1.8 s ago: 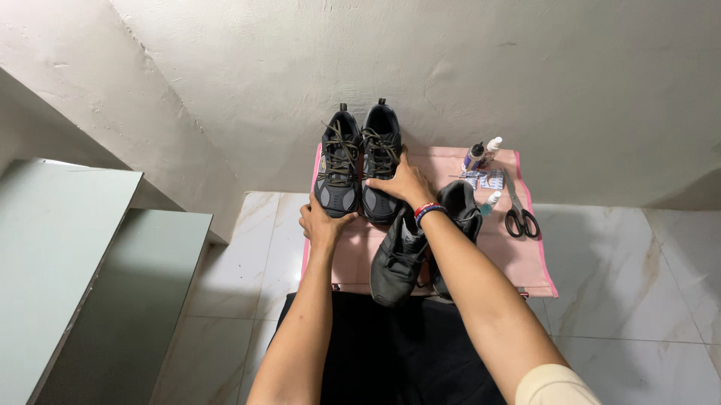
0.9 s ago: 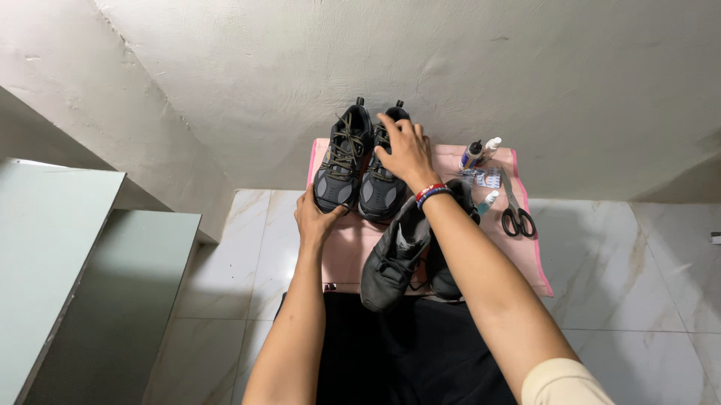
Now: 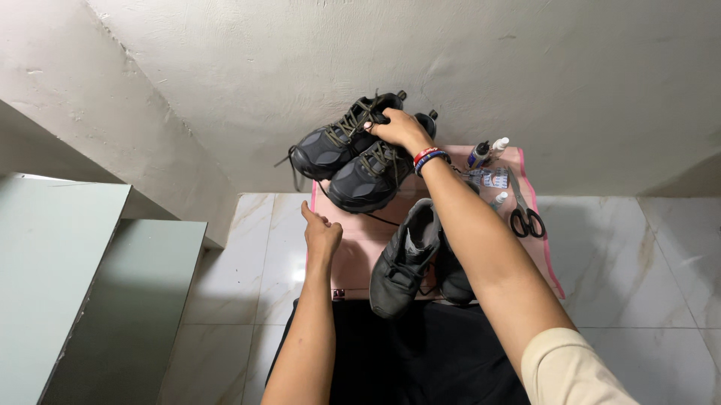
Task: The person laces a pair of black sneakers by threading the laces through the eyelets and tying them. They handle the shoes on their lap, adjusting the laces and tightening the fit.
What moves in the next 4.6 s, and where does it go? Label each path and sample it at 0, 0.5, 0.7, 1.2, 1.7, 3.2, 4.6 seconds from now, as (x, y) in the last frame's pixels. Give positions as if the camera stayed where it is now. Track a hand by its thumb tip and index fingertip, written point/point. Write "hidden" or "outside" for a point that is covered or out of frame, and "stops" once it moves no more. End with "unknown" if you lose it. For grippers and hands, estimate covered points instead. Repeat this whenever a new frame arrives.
black and gray sneaker with olive laces: (338, 137) (364, 135) (364, 135) (370, 140) stops
worn dark sneaker with black laces: (406, 260) (406, 260) (406, 260) (406, 249) (395, 247) (392, 255) (403, 242)
left hand: (335, 228)/(305, 203) (346, 222)/(330, 208) (364, 227)/(357, 222) (398, 258)/(402, 208) (399, 233)/(396, 227) (362, 211)/(364, 200) (395, 252)/(381, 242)
right hand: (365, 125)/(377, 123) (388, 131)/(399, 132) (393, 136)/(406, 131) (403, 275)/(409, 223) (403, 253)/(406, 232) (413, 262)/(416, 232) (430, 211)/(432, 204)

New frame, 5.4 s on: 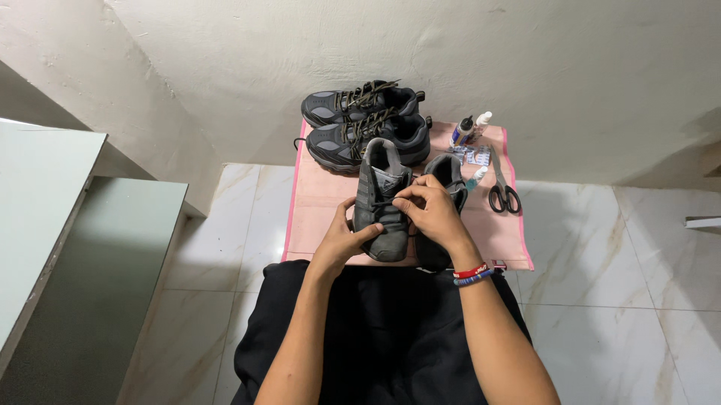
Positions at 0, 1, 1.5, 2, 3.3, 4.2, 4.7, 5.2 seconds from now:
right hand: (395, 201)/(395, 198) (570, 180)/(591, 213) (712, 214)/(672, 248) (582, 199)/(576, 202) (405, 206)/(408, 201) (398, 206)/(403, 199) (399, 206)/(403, 201) (408, 205)/(416, 201)

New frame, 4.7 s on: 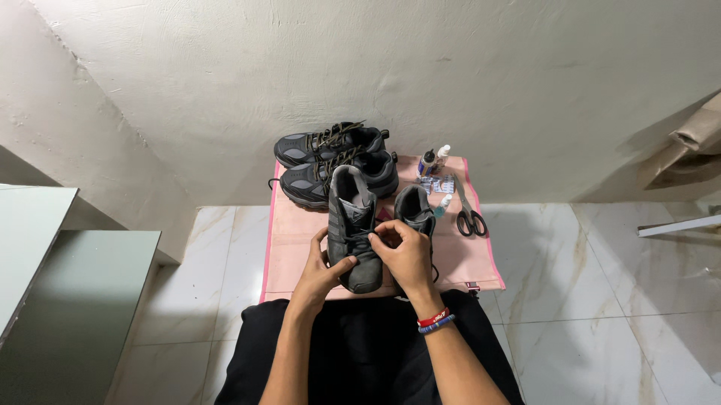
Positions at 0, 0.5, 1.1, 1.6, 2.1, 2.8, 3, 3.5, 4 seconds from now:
worn dark sneaker with black laces: (354, 231) (354, 229) (355, 230) (355, 233) (360, 237) (353, 244) (352, 245) stops
left hand: (356, 258)/(326, 227) (356, 257)/(326, 226) (357, 259)/(327, 225) (359, 261)/(329, 227) (364, 265)/(335, 232) (361, 273)/(335, 239) (356, 275)/(338, 242) (359, 273)/(333, 238) (365, 270)/(364, 261)
right hand: (371, 237)/(375, 232) (379, 235)/(387, 231) (373, 237)/(367, 224) (371, 238)/(368, 236) (383, 214)/(383, 213) (358, 242)/(359, 242) (378, 234)/(381, 236) (378, 211)/(381, 207) (385, 208)/(383, 208)

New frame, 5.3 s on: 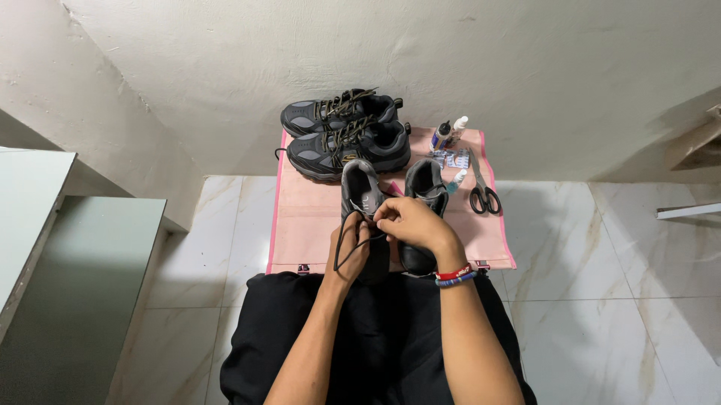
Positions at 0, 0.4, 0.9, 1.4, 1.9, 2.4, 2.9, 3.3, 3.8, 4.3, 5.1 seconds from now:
left hand: (364, 224)/(369, 222) (375, 229)/(369, 209) (353, 221)/(364, 207) (372, 255)/(373, 230) (354, 234)/(362, 228) (357, 225)/(363, 218) (352, 224)/(357, 217) (354, 227)/(354, 220) (334, 216)/(336, 208) (334, 223)/(325, 196) (345, 222)/(354, 219)
right hand: (379, 224)/(377, 223) (378, 214)/(379, 211) (386, 220)/(388, 213) (383, 221)/(386, 215) (379, 235)/(388, 235) (374, 231)/(381, 228) (372, 227)/(386, 224) (380, 228)/(389, 219) (383, 213)/(385, 220) (452, 182)/(437, 190) (388, 237)/(390, 229)

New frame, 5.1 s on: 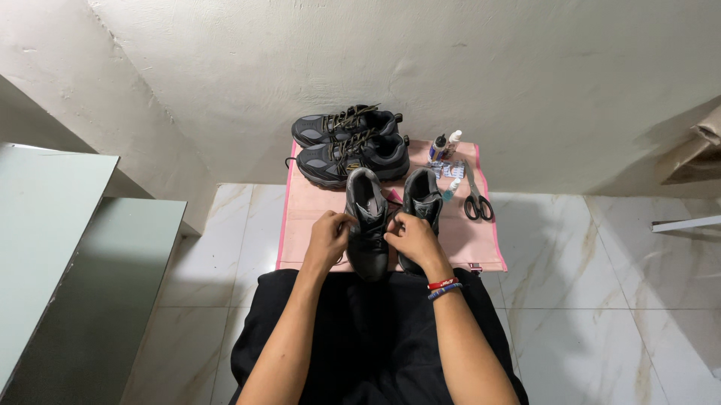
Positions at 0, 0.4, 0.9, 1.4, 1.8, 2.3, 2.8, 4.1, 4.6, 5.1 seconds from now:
left hand: (348, 224)/(356, 221) (366, 239)/(367, 235) (363, 241)/(367, 233) (364, 232)/(362, 229) (354, 223)/(354, 218) (347, 217)/(359, 194) (366, 209)/(369, 205) (359, 194)/(361, 204) (344, 191)/(344, 183) (354, 212)/(355, 199)
right hand: (386, 237)/(388, 230) (377, 239)/(378, 238) (379, 238)/(379, 235) (373, 217)/(377, 214) (375, 195)/(392, 216) (380, 184)/(394, 209) (377, 190)/(388, 209) (374, 214)/(381, 197) (373, 201)/(384, 210) (375, 208)/(377, 204)

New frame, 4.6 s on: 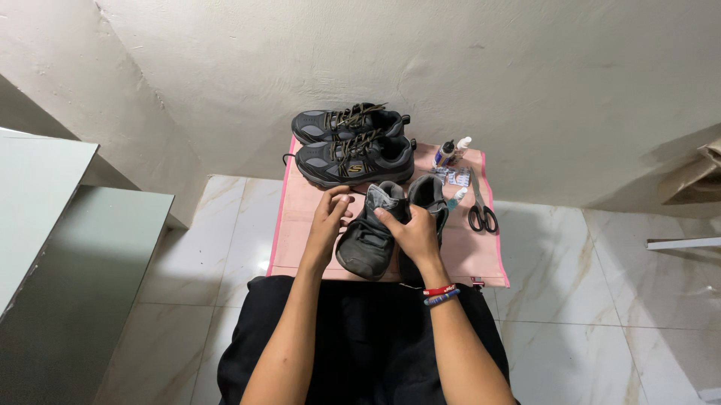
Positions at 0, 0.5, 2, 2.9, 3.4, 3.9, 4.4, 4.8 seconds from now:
worn dark sneaker with black laces: (373, 232) (381, 238) (357, 214) (351, 226) stops
left hand: (346, 196)/(346, 187) (356, 220)/(357, 205) (342, 202)/(327, 188) (340, 213)/(341, 222) (351, 212)/(345, 201) (354, 234)/(356, 230) (346, 234)/(353, 229) (347, 227)/(352, 218)
right hand: (377, 209)/(388, 219) (380, 217)/(381, 212) (396, 197)/(398, 188) (462, 182)/(445, 198) (406, 189)/(399, 202) (487, 175)/(460, 179) (407, 196)/(397, 190) (377, 230)/(377, 229)

